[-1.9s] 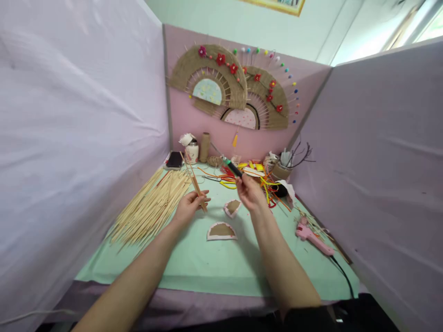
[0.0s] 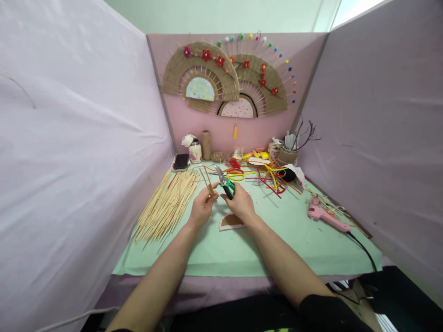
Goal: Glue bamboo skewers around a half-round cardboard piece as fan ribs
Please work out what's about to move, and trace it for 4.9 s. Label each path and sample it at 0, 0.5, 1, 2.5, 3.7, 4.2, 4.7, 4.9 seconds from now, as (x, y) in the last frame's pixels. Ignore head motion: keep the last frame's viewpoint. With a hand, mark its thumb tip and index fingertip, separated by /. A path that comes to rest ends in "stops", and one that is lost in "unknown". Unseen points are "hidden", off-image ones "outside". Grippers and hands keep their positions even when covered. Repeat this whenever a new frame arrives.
bundle of bamboo skewers: (210, 187) (201, 182) (209, 183) (209, 184) stops
green-handled pruning shears: (226, 185) (228, 185) (232, 184) (228, 189) (237, 190) (233, 188) stops
left hand: (216, 194)/(218, 195) (210, 188)/(209, 190) (213, 195)/(214, 194) (212, 194)/(214, 193) (214, 195)/(214, 194) stops
right hand: (223, 194)/(229, 184) (225, 197)/(225, 183) (229, 196)/(230, 179) (233, 203)/(235, 187) (239, 202)/(240, 185) (236, 200)/(233, 182) (239, 198)/(232, 177) (237, 200)/(229, 177)

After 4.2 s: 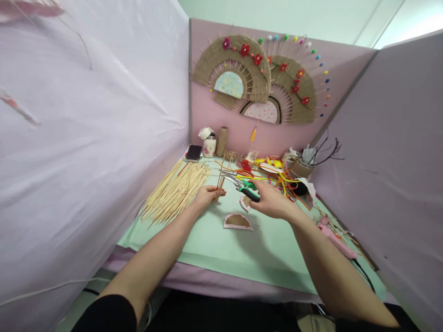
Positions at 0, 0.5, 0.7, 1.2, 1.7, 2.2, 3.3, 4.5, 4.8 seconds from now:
right hand: (247, 200)/(247, 183) (251, 199)/(246, 178) (249, 201)/(244, 177) (249, 198)/(243, 177) (249, 197)/(243, 182) (252, 202)/(245, 179) (251, 199)/(241, 176) (250, 198)/(238, 177) (253, 191)/(245, 179)

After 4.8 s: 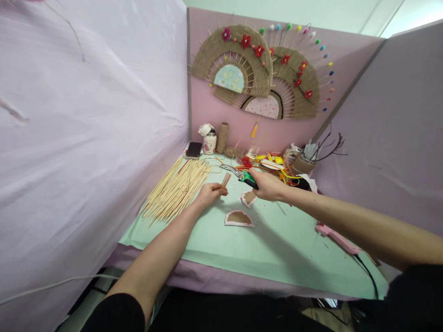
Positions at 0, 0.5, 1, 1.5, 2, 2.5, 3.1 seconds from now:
bundle of bamboo skewers: (225, 183) (223, 182) (248, 199) (220, 191) (218, 190) (233, 219) (233, 223)
green-handled pruning shears: (246, 178) (251, 180) (263, 184) (269, 182) (272, 195) (262, 195) (262, 195)
left hand: (226, 191)/(227, 192) (226, 189)/(227, 189) (237, 207)/(242, 209) (222, 196)/(222, 203) (219, 196)/(222, 201) (229, 217)/(229, 220) (226, 219)/(227, 224)
right hand: (255, 188)/(247, 176) (249, 193)/(247, 180) (255, 193)/(259, 185) (260, 191)/(271, 179) (264, 196)/(277, 193) (214, 186)/(208, 183) (184, 184)/(183, 186)

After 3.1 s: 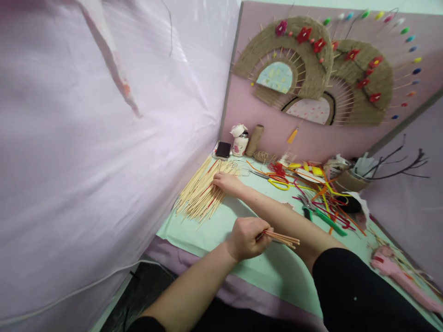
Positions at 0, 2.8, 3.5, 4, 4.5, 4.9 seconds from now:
bundle of bamboo skewers: (278, 238) (238, 191) (249, 199) (245, 199) (253, 203) (255, 204)
left hand: (270, 232)/(268, 237) (248, 195)/(250, 210) (258, 203)/(259, 222) (254, 202)/(256, 218) (263, 207)/(261, 223) (265, 209)/(261, 225)
right hand: (215, 184)/(213, 186) (255, 155)/(256, 151) (195, 189)/(195, 171) (207, 172)/(204, 172) (232, 187)/(224, 188) (237, 192)/(227, 191)

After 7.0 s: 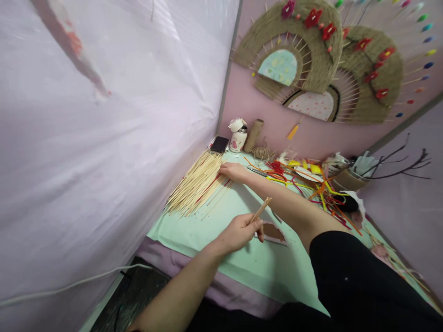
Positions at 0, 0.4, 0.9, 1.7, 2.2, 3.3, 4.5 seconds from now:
bundle of bamboo skewers: (260, 211) (259, 210) (258, 212) (234, 206) (251, 214) (250, 212) (260, 212)
thin red stick: (208, 189) (208, 189) (221, 192) (191, 171) (196, 168) stops
left hand: (268, 219)/(262, 236) (266, 217)/(261, 235) (265, 218)/(261, 234) (240, 204)/(245, 220) (253, 215)/(254, 228) (251, 213)/(253, 227) (259, 214)/(258, 225)
right hand: (222, 173)/(219, 175) (224, 172)/(223, 173) (232, 177)/(232, 179) (207, 157)/(205, 159) (221, 170)/(218, 172) (206, 172)/(207, 174) (264, 126)/(269, 131)

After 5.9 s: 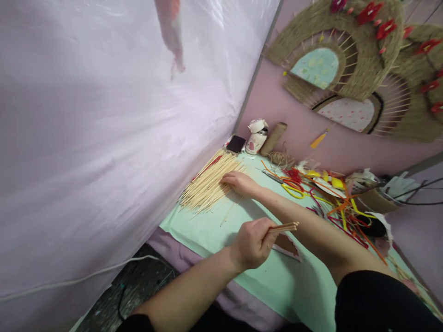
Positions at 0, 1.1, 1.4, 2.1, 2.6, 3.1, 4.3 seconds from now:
bundle of bamboo skewers: (283, 228) (260, 203) (264, 215) (289, 196) (287, 197) (285, 198) (277, 197)
single bamboo skewer: hidden (262, 159) (261, 197) (314, 178) (308, 179) (299, 182) (294, 180)
left hand: (277, 230)/(276, 239) (264, 208)/(267, 222) (263, 195)/(273, 196) (301, 206)/(290, 211) (299, 207)/(288, 210) (299, 207)/(287, 209) (277, 205)/(279, 206)
right hand: (226, 181)/(218, 183) (280, 161)/(279, 156) (287, 217)/(281, 213) (302, 202)/(300, 190) (391, 220)/(370, 223) unknown

